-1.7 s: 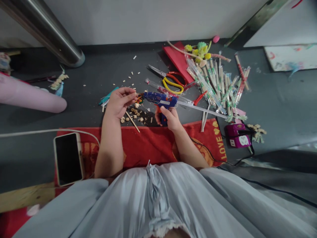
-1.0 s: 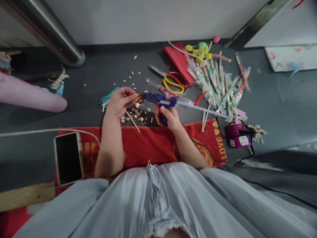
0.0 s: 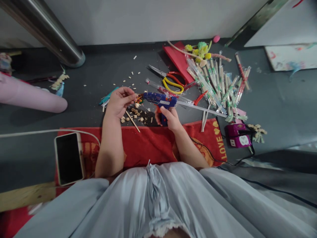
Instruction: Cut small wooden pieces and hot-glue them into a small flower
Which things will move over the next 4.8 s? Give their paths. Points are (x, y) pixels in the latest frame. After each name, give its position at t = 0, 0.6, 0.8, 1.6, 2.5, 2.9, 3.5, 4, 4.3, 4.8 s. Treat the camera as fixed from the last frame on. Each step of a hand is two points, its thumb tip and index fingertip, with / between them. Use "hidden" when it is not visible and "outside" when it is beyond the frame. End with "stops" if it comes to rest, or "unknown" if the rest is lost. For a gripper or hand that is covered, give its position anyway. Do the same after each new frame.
right hand: (161, 107)/(156, 113) (160, 107)/(157, 114) (160, 107)/(156, 114) (160, 108)/(159, 107) (177, 109)/(170, 101) (151, 114)/(148, 114) (147, 110)/(145, 112) (148, 110)/(145, 112) (145, 111)/(143, 114) (143, 112)/(142, 115)

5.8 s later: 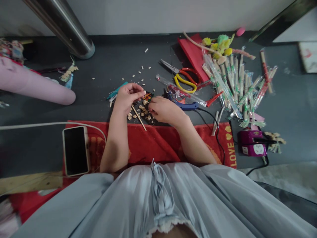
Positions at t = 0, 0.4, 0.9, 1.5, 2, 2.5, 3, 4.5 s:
tiny cut wooden piece: hidden (149, 98) (150, 93) stops
right hand: (151, 110)/(151, 112) (151, 99)/(150, 100) (149, 93)/(150, 96) stops

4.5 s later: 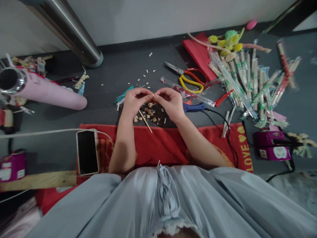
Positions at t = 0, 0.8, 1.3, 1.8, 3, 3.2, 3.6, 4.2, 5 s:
small glued wooden flower: (153, 95) (154, 94) (154, 94) (153, 95) (154, 94) (153, 93) (152, 94) (149, 90) (153, 94)
left hand: (155, 96)/(150, 95) (155, 96)/(152, 94) (155, 96)/(152, 94) (156, 96)/(150, 94) (155, 95)/(150, 93) (154, 92)/(152, 95) (155, 94)/(154, 96) (152, 90)/(149, 92) (155, 94)/(151, 95)

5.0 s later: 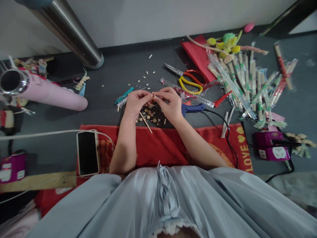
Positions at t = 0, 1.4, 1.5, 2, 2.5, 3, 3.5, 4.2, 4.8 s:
left hand: (155, 95)/(151, 97) (152, 96)/(151, 97) (148, 92)/(147, 94) (141, 82)/(144, 93) (152, 97)/(150, 94) (153, 93)/(152, 96) (155, 95)/(154, 98) stops

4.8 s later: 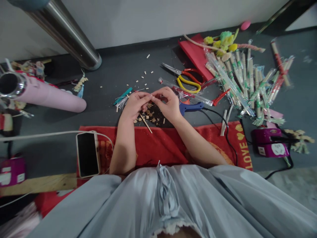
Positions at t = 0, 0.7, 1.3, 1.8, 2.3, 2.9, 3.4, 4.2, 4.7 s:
red and yellow scissors: (185, 79) (185, 79) (185, 79) (185, 78) (185, 78) (187, 74) (189, 61) (180, 74) (198, 81)
small glued wooden flower: (152, 97) (151, 98) (151, 97) (153, 97) (153, 97) (153, 97) (151, 95) (149, 92) (148, 91)
left hand: (155, 96)/(154, 99) (155, 96)/(150, 102) (153, 96)/(150, 99) (154, 97)/(151, 98) (154, 98)/(152, 97) (154, 97)/(152, 97) (152, 96)/(151, 96) (150, 92)/(150, 93) (149, 91)/(149, 92)
right hand: (151, 98)/(151, 97) (152, 99)/(152, 99) (161, 102)/(157, 94) (195, 85)/(194, 79) (194, 83)/(193, 79) (196, 83)/(194, 75) (193, 80)/(194, 68) (171, 89)/(173, 85) (197, 89)/(197, 87)

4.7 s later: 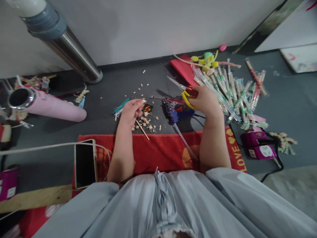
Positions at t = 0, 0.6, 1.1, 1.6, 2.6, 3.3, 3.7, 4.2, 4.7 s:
right hand: (187, 99)/(188, 97) (192, 97)/(191, 90) (181, 100)/(180, 97) (182, 98)/(178, 98) (183, 101)/(180, 101) (213, 94)/(217, 99) (204, 100)/(206, 104) (164, 103)/(160, 105) (157, 109)/(155, 111)

